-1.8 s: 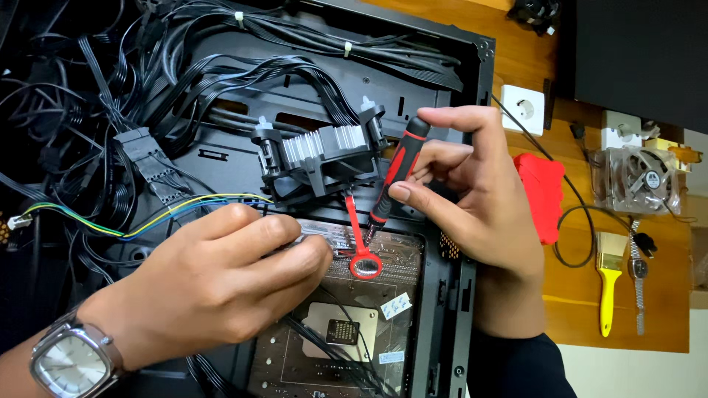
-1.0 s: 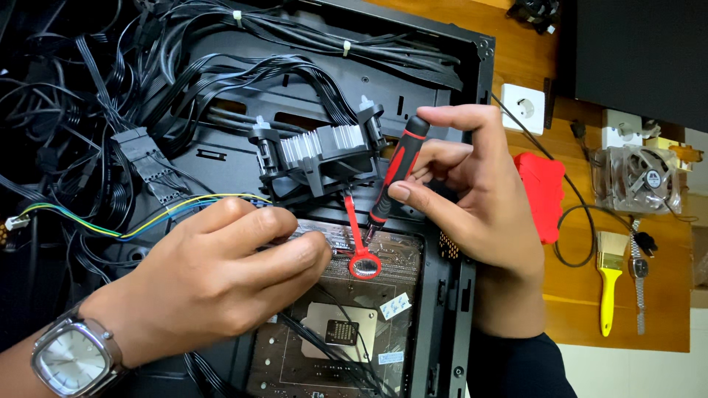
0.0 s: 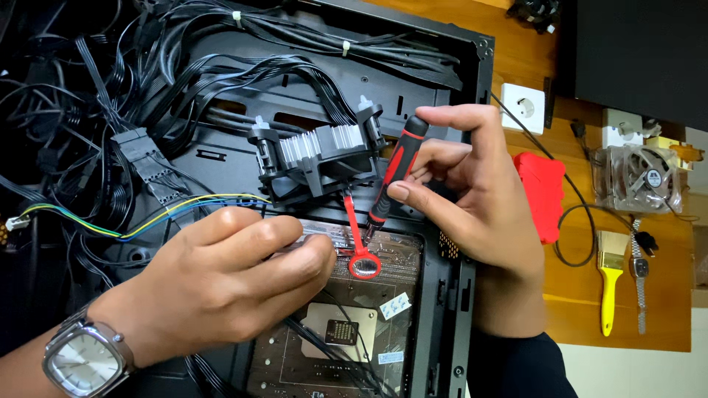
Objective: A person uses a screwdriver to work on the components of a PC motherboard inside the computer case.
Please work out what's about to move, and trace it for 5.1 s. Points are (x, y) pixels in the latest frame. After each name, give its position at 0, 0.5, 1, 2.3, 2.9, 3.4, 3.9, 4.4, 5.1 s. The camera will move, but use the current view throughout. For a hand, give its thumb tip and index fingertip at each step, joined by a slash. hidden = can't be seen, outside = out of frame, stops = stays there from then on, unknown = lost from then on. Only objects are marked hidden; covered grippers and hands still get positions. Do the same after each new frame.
metal tweezers: (298, 245) (299, 244) (296, 238) (297, 237) (298, 238) (299, 238) (298, 238) (311, 235) (295, 272)
left hand: (326, 257)/(316, 259) (325, 251)/(317, 256) (316, 247)/(313, 253) (312, 242)/(317, 249) (311, 243)/(317, 250) (312, 242)/(316, 251) (312, 242)/(317, 249) (297, 242)/(301, 240) (285, 265)/(263, 248)
right hand: (394, 188)/(423, 122) (394, 188)/(424, 120) (395, 188)/(424, 121) (394, 190)/(425, 121) (393, 190)/(424, 121) (396, 187)/(423, 120) (394, 189)/(425, 121) (401, 178)/(434, 111) (403, 176)/(423, 109)

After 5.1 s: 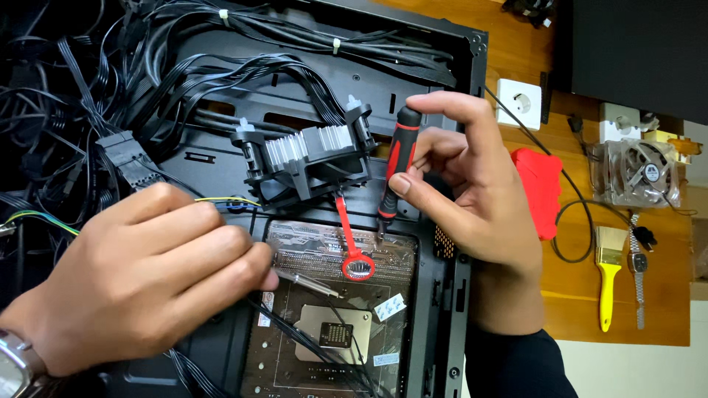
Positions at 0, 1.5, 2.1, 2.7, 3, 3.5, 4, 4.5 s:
red and black screwdriver: (398, 165) (487, 183) (439, 193) (423, 194) (422, 189) (434, 188) (443, 189) (433, 187)
metal tweezers: (285, 276) (265, 224) (219, 138) (244, 148) (242, 158) (259, 167) (265, 162) (258, 169)
CPU cooler with heatsink and black fan: (305, 161) (305, 161) (305, 161) (315, 152) (314, 150) (329, 151) (330, 154) (320, 149)
left hand: (275, 270)/(253, 253) (225, 272)/(277, 253) (255, 223)/(224, 98) (257, 187)/(254, 143) (259, 185)/(257, 149) (273, 188)/(267, 156) (275, 194)/(275, 149) (256, 178)/(262, 146)
right hand: (396, 176)/(414, 108) (487, 177)/(482, 161) (428, 192)/(433, 184) (416, 186)/(422, 183) (416, 183)/(411, 168) (430, 178)/(429, 171) (438, 180)/(438, 171) (430, 179)/(435, 174)

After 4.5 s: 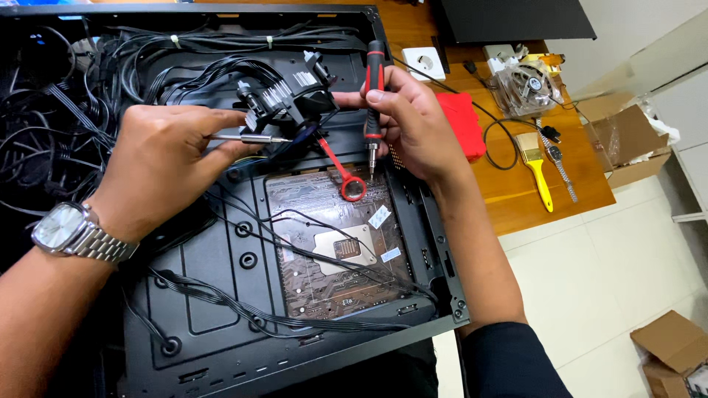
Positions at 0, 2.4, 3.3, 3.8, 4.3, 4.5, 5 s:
metal tweezers: (243, 138) (311, 196) (300, 205) stops
left hand: (244, 145)/(241, 119) (290, 197)/(273, 196) (289, 210)/(271, 214) (286, 210)/(265, 213) (287, 210)/(265, 214) (285, 207)/(266, 211) (283, 205)/(267, 211)
right hand: (369, 94)/(371, 94) (371, 105)/(369, 74) stops

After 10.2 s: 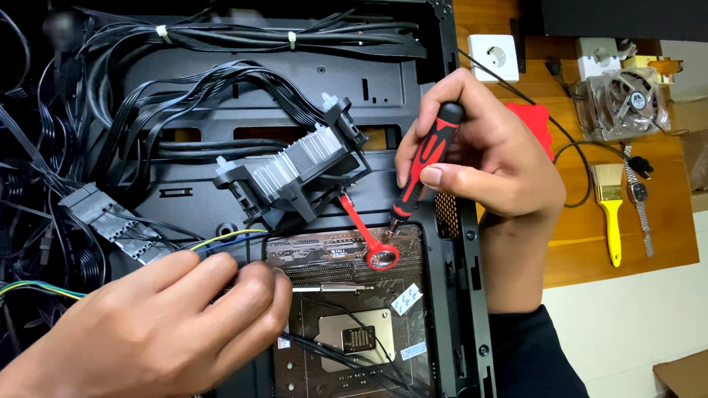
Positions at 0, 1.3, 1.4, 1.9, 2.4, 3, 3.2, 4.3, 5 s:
red and black screwdriver: (425, 164) (426, 163) (424, 165) (425, 165) (424, 164) (422, 164) (422, 164) (529, 79) (507, 59)
metal tweezers: (305, 289) (306, 288) (306, 288) (307, 288) (305, 288) (306, 287) (306, 287) (296, 293) (287, 292)
left hand: (260, 295)/(267, 282) (262, 296)/(268, 280) (262, 294)/(267, 280) (261, 296)/(267, 281) (260, 295)/(268, 279) (261, 295)/(268, 279) (259, 292)/(266, 281) (256, 297)/(254, 282) (243, 288)/(243, 279)
right hand: (424, 171)/(430, 132) (424, 172)/(430, 132) (422, 172)/(429, 133) (422, 172)/(430, 133) (421, 171)/(429, 132) (419, 173)/(426, 133) (419, 172)/(427, 134) (549, 58)/(492, 8) (478, 84)/(443, 74)

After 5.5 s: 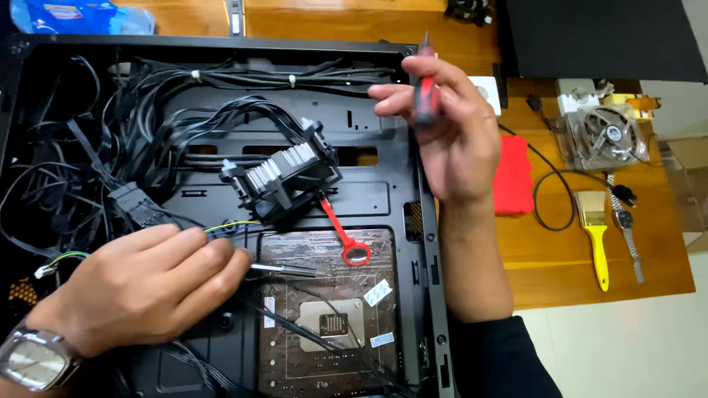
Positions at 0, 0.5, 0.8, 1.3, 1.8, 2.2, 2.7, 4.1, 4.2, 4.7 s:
red and black screwdriver: (426, 88) (432, 103) (422, 118) (402, 145) (405, 151) (411, 148) (398, 153) (378, 161) (377, 161) (372, 165)
metal tweezers: (265, 268) (272, 274) (273, 277) (278, 257) (252, 329) (208, 320) (242, 306) (298, 247) stops
left hand: (235, 263)/(238, 257) (244, 270)/(243, 263) (244, 273)/(244, 267) (247, 262)/(253, 248) (183, 332)/(262, 348) outside/(241, 343) (253, 312)/(274, 292) (279, 260)/(292, 248) (276, 258)/(294, 244) (278, 254)/(296, 241)
right hand: (442, 97)/(409, 66) (445, 98)/(404, 87) (428, 115)/(389, 115) (398, 122)/(395, 82) (401, 123)/(396, 87) (406, 121)/(399, 84) (396, 129)/(389, 89) (373, 146)/(364, 112) (372, 146)/(364, 111) (368, 148)/(358, 122)

